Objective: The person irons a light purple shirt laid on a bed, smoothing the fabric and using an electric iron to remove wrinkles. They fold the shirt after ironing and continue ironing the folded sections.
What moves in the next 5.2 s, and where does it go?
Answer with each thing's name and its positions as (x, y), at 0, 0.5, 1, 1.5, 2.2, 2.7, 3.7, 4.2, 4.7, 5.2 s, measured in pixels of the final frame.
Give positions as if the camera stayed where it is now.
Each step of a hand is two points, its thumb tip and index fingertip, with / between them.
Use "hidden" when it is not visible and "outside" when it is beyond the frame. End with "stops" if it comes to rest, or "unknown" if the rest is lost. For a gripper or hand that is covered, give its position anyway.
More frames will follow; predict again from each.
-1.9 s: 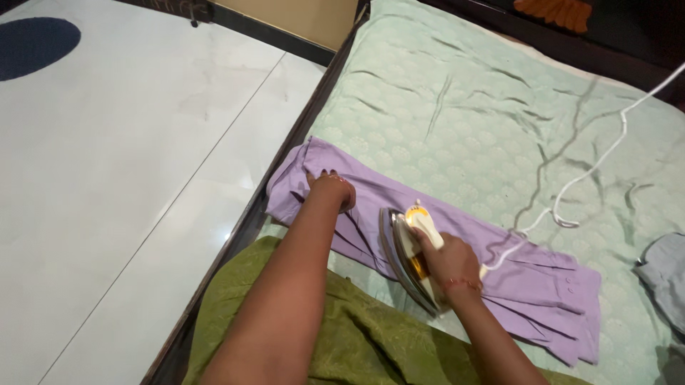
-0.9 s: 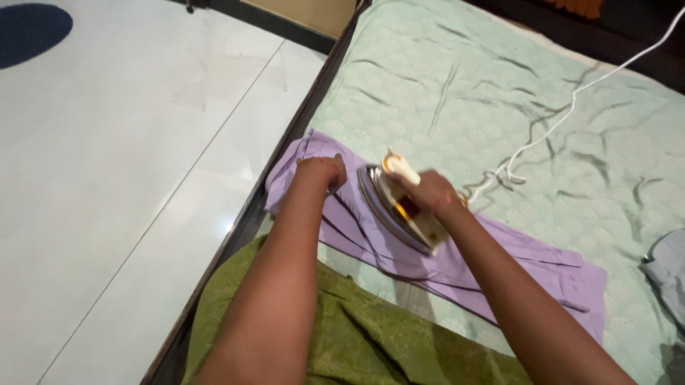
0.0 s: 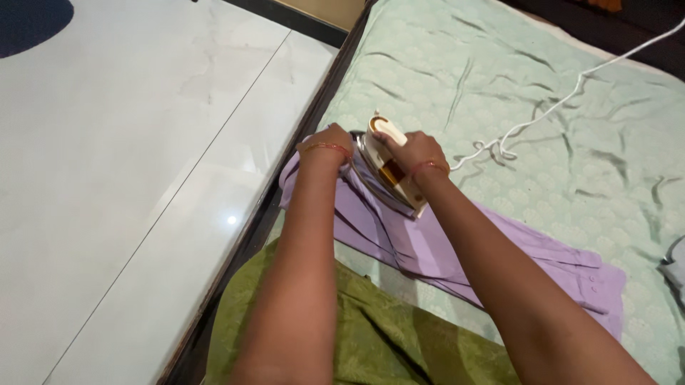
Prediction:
cream and orange electric iron: (389, 171) (435, 230) (452, 266) (443, 182) (501, 283) (492, 259) (500, 300) (453, 276) (444, 268) (465, 248)
left hand: (340, 148)/(331, 134) (344, 159)/(334, 129) (385, 244)/(387, 175) (381, 246)/(385, 175) (395, 268)/(402, 197) (382, 271)/(402, 195) (352, 203)/(317, 184) (358, 194)/(325, 165) (360, 205)/(349, 175) (393, 254)/(390, 191)
right hand: (376, 134)/(402, 153) (428, 194)/(444, 217) (459, 232)/(465, 258) (449, 143)/(450, 165) (501, 292)/(511, 284) (491, 228)/(496, 249) (499, 303)/(507, 287) (450, 286)/(456, 260) (440, 265)/(451, 252) (461, 212)/(472, 234)

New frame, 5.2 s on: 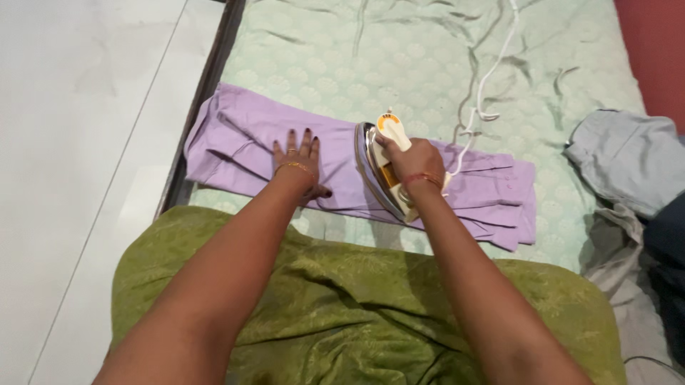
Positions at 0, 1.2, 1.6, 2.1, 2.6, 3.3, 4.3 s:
cream and orange electric iron: (389, 171) (456, 209) (424, 160) (430, 159) (444, 218) (395, 127) (463, 161)
left hand: (331, 196)/(315, 137) (351, 193)/(343, 149) (349, 186)/(344, 152) (344, 181)/(341, 144) (347, 170)/(343, 138) (331, 209)/(339, 140) (328, 207)/(338, 144)
right hand: (377, 138)/(394, 158) (452, 192)/(468, 204) (415, 125)/(434, 146) (417, 128)/(435, 147) (440, 211)/(454, 207) (381, 94)/(405, 117) (461, 125)/(488, 147)

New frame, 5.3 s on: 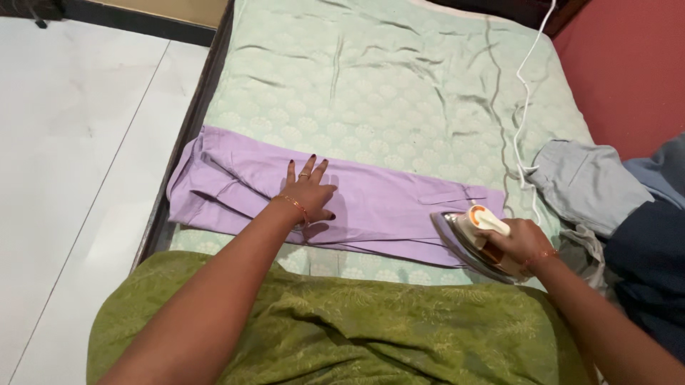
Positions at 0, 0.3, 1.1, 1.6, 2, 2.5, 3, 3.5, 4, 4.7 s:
cream and orange electric iron: (482, 243) (476, 229) (506, 250) (563, 237) (482, 176) (501, 218) (487, 166) (490, 206) (461, 172) (490, 169)
left hand: (331, 221)/(333, 192) (326, 223)/(336, 185) (304, 231)/(341, 185) (314, 232)/(339, 177) (324, 228)/(338, 187) (309, 236)/(332, 186) (308, 183)/(305, 157) (298, 189)/(294, 161) (302, 191)/(295, 171) (314, 216)/(316, 165)
right hand: (479, 231)/(494, 236) (472, 200)/(489, 218) (513, 247)/(522, 242) (559, 232)/(570, 223) (485, 136)/(490, 163) (509, 177)/(522, 203) (498, 127)/(513, 150) (490, 174)/(501, 200) (460, 133)/(471, 159) (491, 135)/(507, 155)

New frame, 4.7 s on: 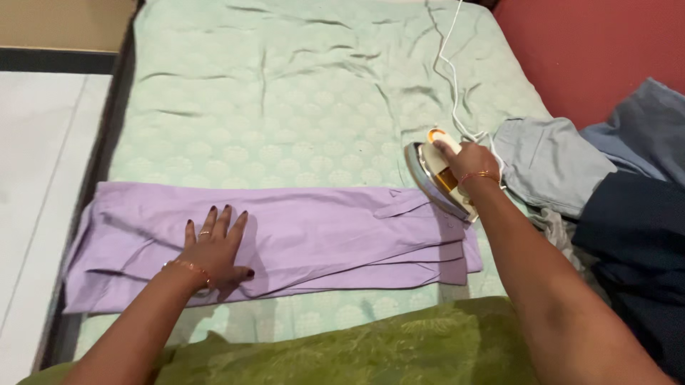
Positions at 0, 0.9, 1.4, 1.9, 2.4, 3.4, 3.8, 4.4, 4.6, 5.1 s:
cream and orange electric iron: (443, 178) (476, 133) stops
light purple shirt: (284, 241) (284, 241) (284, 241) (284, 241) (284, 241) (332, 241) (420, 247) (438, 238) (439, 247) (397, 242)
left hand: (249, 277)/(243, 214) (285, 288)/(294, 217) (283, 277)/(307, 247) (270, 264)/(255, 217) (263, 277)/(246, 218) (274, 288)/(219, 244) (250, 285)/(215, 244) (258, 258)/(251, 227) (290, 265)/(290, 248) (366, 256)/(350, 209)
right hand: (434, 143)/(457, 160) (443, 179)/(459, 173) (454, 206)/(476, 193) (410, 208)/(426, 174) (431, 207)/(450, 173) (473, 232)/(477, 226) (529, 180)/(542, 177) (542, 153)/(570, 156) (552, 199)/(584, 205) (544, 228)/(574, 230)

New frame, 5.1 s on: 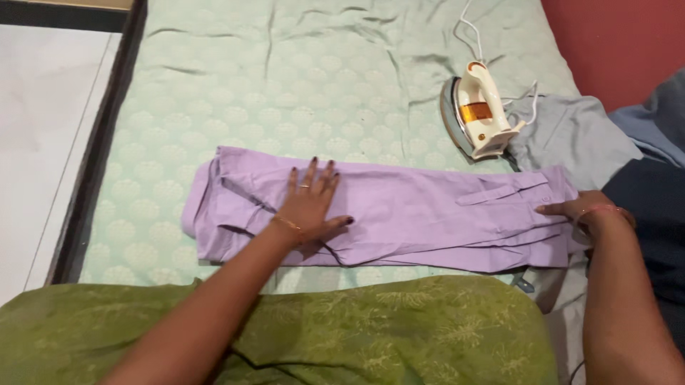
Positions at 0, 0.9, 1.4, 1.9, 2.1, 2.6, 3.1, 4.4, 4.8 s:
light purple shirt: (391, 215) (422, 210) (347, 196) (321, 194) (321, 197) (289, 199) (291, 199) (292, 207) (288, 206)
left hand: (350, 222)/(339, 175) (439, 209)/(435, 179) (254, 126)/(290, 158) (241, 154)/(239, 170) (231, 172)/(219, 180) (273, 181)/(260, 140) (211, 153)/(184, 146) (205, 164)/(186, 158) (303, 212)/(282, 163)
right hand: (539, 211)/(571, 216) (572, 168)/(561, 155) (276, 159)/(307, 109) (202, 198)/(229, 162) (212, 201)/(219, 183) (291, 192)/(308, 158) (377, 151)/(376, 151) (295, 204)/(313, 167) (426, 126)/(448, 109)

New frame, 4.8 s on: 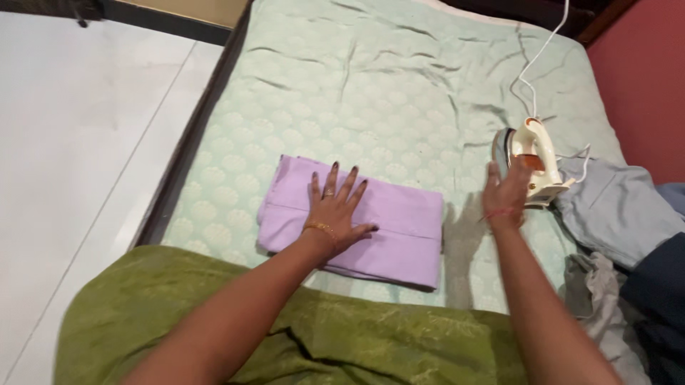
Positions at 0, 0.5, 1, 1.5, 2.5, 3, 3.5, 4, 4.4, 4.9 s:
cream and orange electric iron: (529, 163) (533, 171) (535, 194) (375, 220) (319, 239) (285, 237) (295, 239) (358, 257) (383, 263) (434, 266)
left hand: (371, 226)/(359, 179) (339, 250)/(344, 177) (262, 217)/(234, 184) (246, 201)/(218, 201) (246, 175)/(222, 176) (226, 172)/(224, 176) (229, 176)/(232, 171) (269, 252)/(277, 249) (263, 256)/(263, 252) (261, 252)/(265, 254)
right hand: (487, 168)/(510, 155) (536, 139)/(542, 152) (549, 164)/(548, 180) (373, 204)/(387, 197) (303, 239)/(324, 228) (255, 230)/(287, 224) (266, 240)/(301, 231) (345, 275)/(365, 253) (373, 288)/(393, 264) (434, 280)/(442, 255)

